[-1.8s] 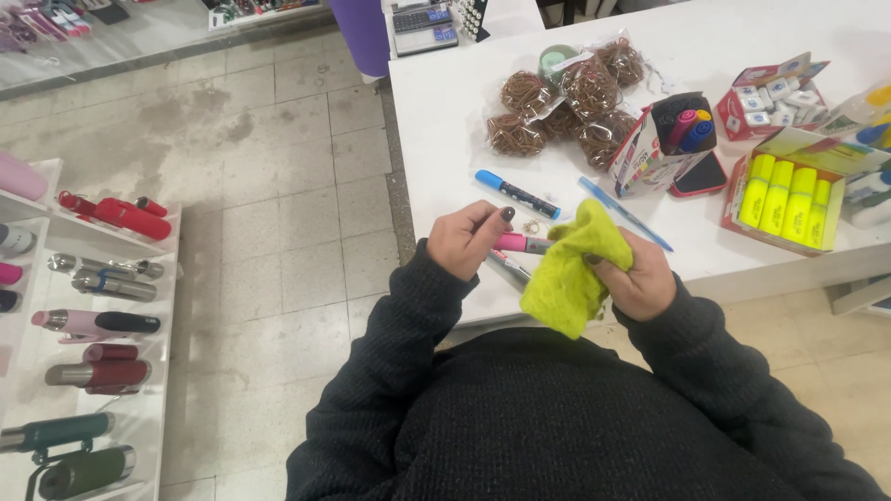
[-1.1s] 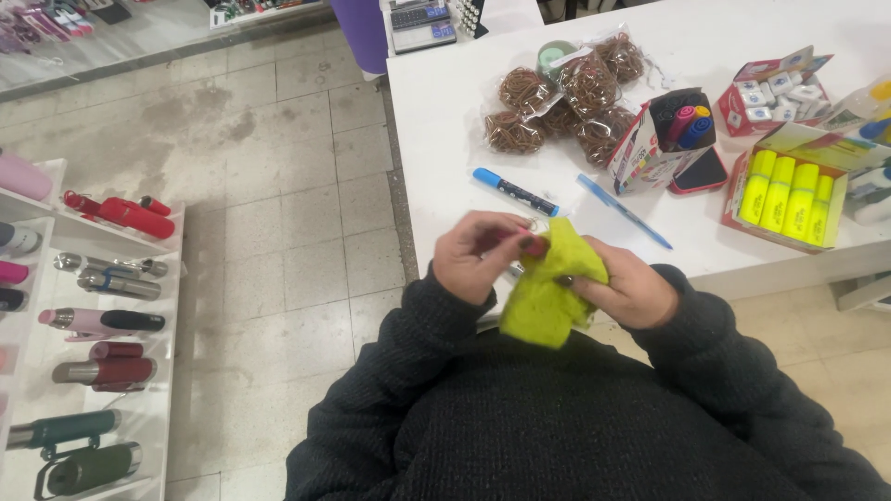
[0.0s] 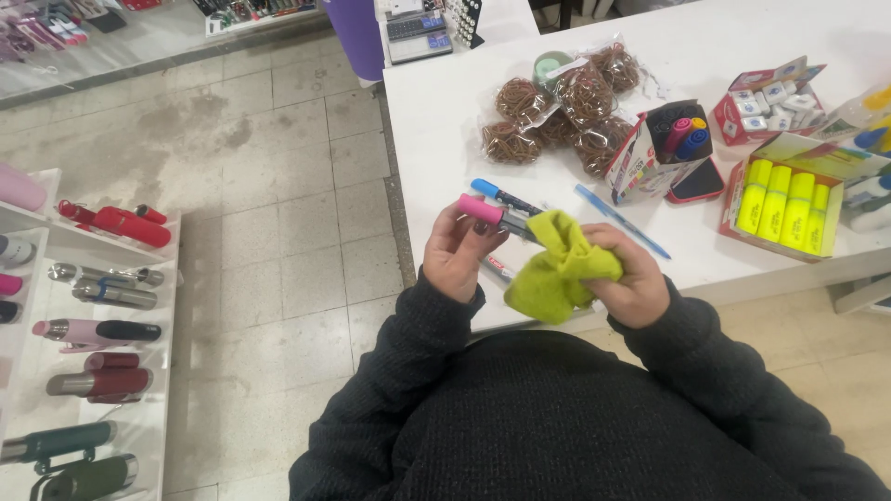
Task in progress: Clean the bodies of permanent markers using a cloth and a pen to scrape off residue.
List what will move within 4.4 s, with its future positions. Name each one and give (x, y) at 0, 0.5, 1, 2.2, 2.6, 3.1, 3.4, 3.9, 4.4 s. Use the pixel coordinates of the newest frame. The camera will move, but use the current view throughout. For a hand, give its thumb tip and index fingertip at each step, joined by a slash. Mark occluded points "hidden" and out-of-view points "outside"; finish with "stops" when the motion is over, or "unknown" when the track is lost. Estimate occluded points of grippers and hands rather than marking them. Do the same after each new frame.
yellow-green cloth: (558, 267) (568, 245) (570, 273) (572, 287) (561, 284) (573, 271) (567, 276) (566, 278) (599, 239)
pink-capped marker: (510, 221) (504, 234) (526, 271) (523, 273) (518, 270) (530, 245) (527, 253) (528, 266) (516, 263)
left hand: (482, 225)/(478, 195) (511, 235)/(526, 223) (550, 284)/(541, 257) (540, 275)/(542, 248) (542, 265)/(541, 241) (509, 249)/(524, 216) (526, 254)/(532, 219) (529, 270)/(533, 212) (537, 256)/(535, 209)
right hand: (572, 274)/(580, 249) (582, 249)/(574, 219) (570, 255)/(573, 244) (564, 261)/(551, 252) (560, 264)/(561, 240) (583, 257)/(586, 228) (575, 269)/(571, 235) (572, 271)/(565, 239) (620, 228)/(623, 197)

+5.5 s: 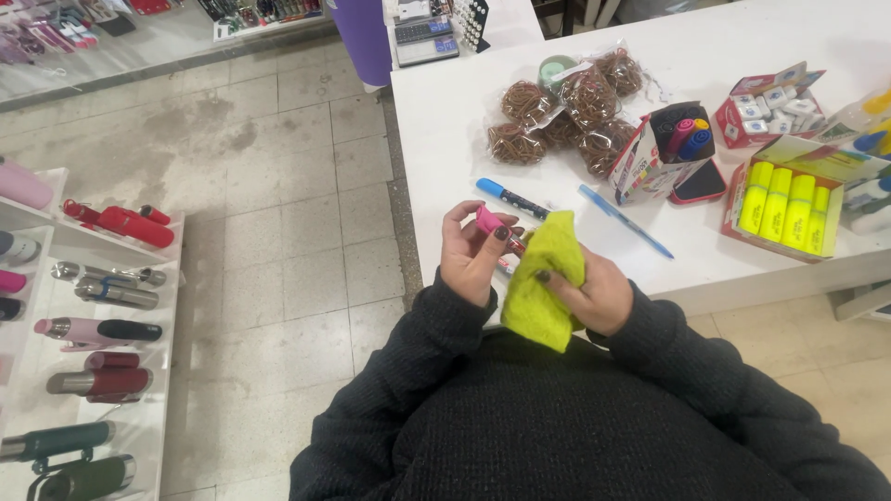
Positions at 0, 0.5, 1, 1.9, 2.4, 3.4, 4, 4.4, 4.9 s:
yellow-green cloth: (544, 281) (595, 246) (613, 235) (570, 242) (580, 251) (550, 261) (572, 284) (576, 281) (569, 272)
pink-capped marker: (508, 239) (493, 227) (505, 245) stops
blue-capped black marker: (517, 200) (517, 200) (523, 209) (533, 219) (533, 207) (467, 220) (499, 238) (517, 249) (538, 261)
left hand: (499, 232)/(479, 204) (480, 206)/(460, 190) (498, 205)/(508, 187) (537, 228)/(539, 207) (527, 212)/(524, 182) (458, 199)/(470, 177) (550, 284)/(547, 276) (562, 280)/(547, 270) (564, 266)/(562, 238)
right hand: (532, 279)/(545, 267) (598, 230)/(600, 235) (617, 222)/(623, 223) (581, 258)/(583, 203) (582, 238)/(580, 238) (562, 270)/(560, 255) (562, 269)/(564, 256) (578, 268)/(579, 255) (580, 245)/(563, 230)

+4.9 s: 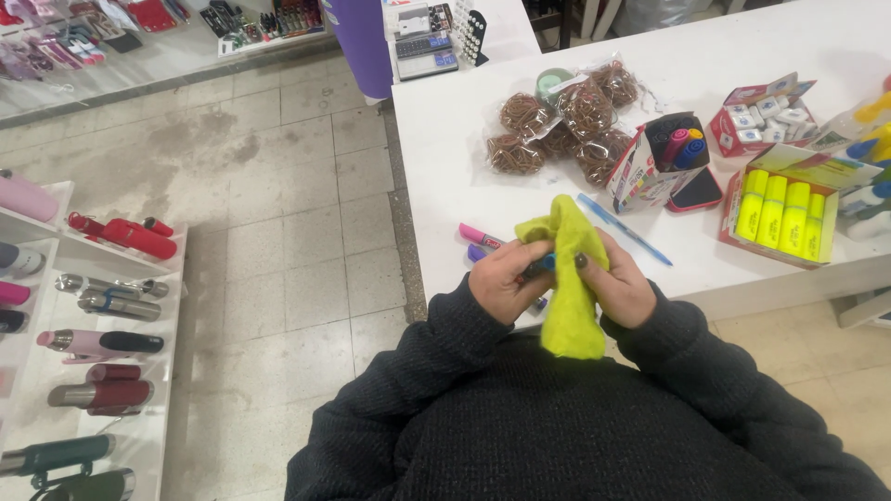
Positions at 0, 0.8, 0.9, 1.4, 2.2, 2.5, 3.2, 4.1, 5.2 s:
yellow-green cloth: (571, 278) (585, 267) (581, 275) (580, 271) (573, 272) (570, 284) (617, 232) (620, 233) (611, 237)
blue-capped black marker: (540, 264) (535, 263) (541, 266) (537, 264) (535, 269) (534, 281) (511, 251) (483, 214) (512, 195)
purple-capped marker: (479, 255) (479, 255) (479, 255) (479, 255) (479, 255) (479, 255) (479, 255) (479, 255) (511, 280)
left hand: (566, 272)/(564, 244) (559, 268)/(552, 243) (566, 271)/(559, 246) (543, 277)/(540, 229) (540, 278)/(537, 246) (553, 280)/(532, 272) (508, 250)/(520, 208) (465, 194)/(457, 159) (484, 267)/(490, 252)
right hand: (582, 251)/(565, 236) (590, 256)/(576, 243) (595, 252)/(579, 243) (584, 266)/(604, 247) (577, 275)/(592, 254) (577, 267)/(579, 257) (659, 223)/(640, 205) (663, 225)/(644, 210) (653, 227)/(629, 210)

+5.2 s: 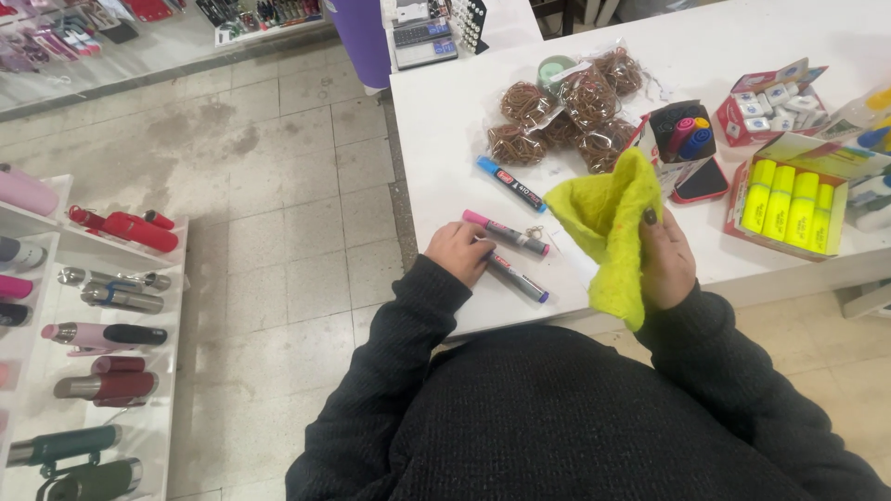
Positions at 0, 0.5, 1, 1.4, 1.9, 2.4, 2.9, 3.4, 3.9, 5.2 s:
yellow-green cloth: (613, 230) (545, 291) (538, 295) (561, 259) (575, 298) (579, 283) (547, 294) (519, 291) (531, 264) (531, 264)
purple-capped marker: (511, 273) (508, 258) (504, 237) (493, 235) (514, 249) (539, 264) (514, 270) (456, 236) (508, 253) (522, 270)
left hand: (484, 260)/(490, 244) (528, 273)/(521, 243) (506, 234)/(502, 215) (487, 220)/(508, 204) (558, 290)/(567, 273) (558, 268)/(550, 244) (545, 272)/(538, 254) (486, 236)/(473, 222) (536, 267)/(524, 239) (541, 283)/(541, 242)
right hand: (656, 219)/(631, 201) (553, 286)/(539, 261) (543, 279)/(538, 274) (575, 252)/(567, 240) (566, 276)/(563, 255) (580, 250)/(556, 253) (549, 256)/(534, 246) (529, 296)/(518, 270) (530, 259)/(525, 237) (524, 281)/(530, 258)

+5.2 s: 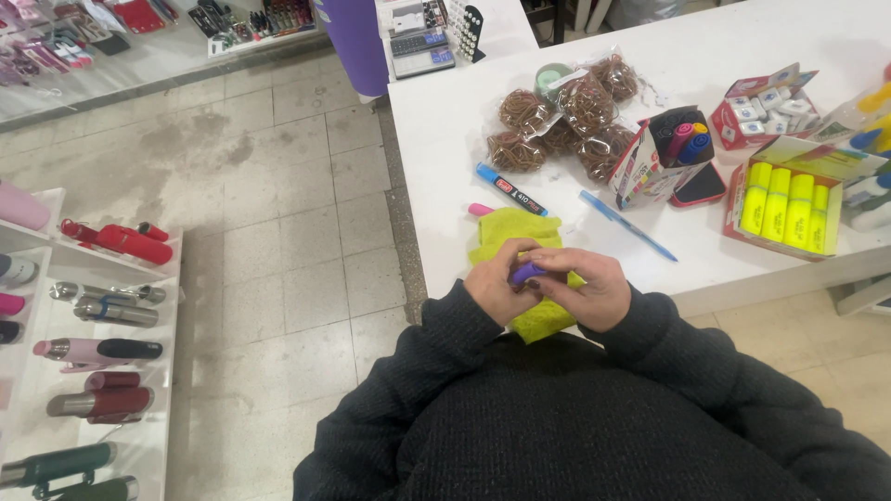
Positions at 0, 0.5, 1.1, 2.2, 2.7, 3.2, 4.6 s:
purple-capped marker: (523, 274) (547, 227) (560, 234) (548, 234) stops
left hand: (542, 287)/(540, 246) (523, 260)/(538, 251) (548, 280)/(544, 251) stops
right hand: (525, 284)/(530, 262) (587, 230)/(604, 196) (566, 254)/(570, 242) (566, 248)/(553, 253) (570, 250)/(559, 255) (563, 254)/(558, 260) (563, 267)/(554, 259)

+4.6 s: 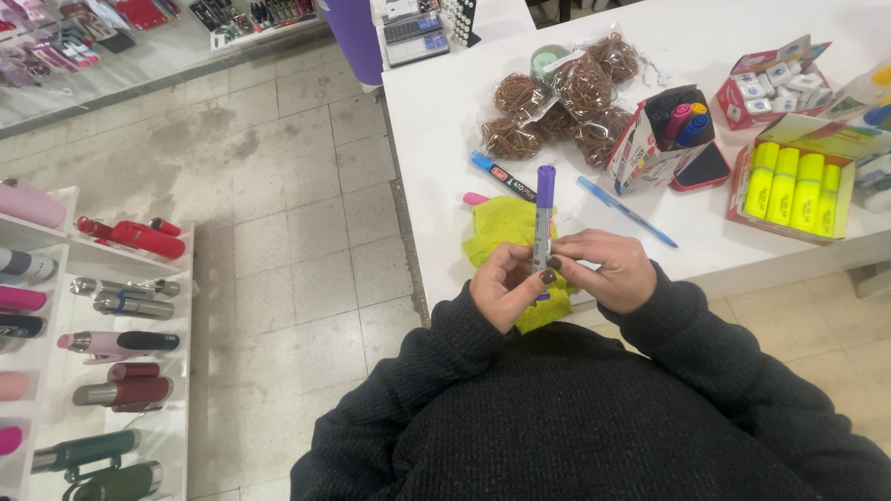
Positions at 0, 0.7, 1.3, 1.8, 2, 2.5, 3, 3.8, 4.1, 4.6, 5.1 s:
purple-capped marker: (543, 230) (540, 229) (540, 228) (541, 229) (541, 229) (533, 226) (550, 250) (549, 250) (548, 250) stops
left hand: (549, 274)/(536, 253) (548, 272)/(536, 252) (550, 270)/(535, 252) (553, 271)/(537, 251) (555, 272)/(538, 251) (532, 258)/(533, 235) (531, 266)/(535, 243) (535, 264)/(537, 244) (535, 262)/(536, 242) (532, 260)/(533, 240) (531, 259)/(530, 236)

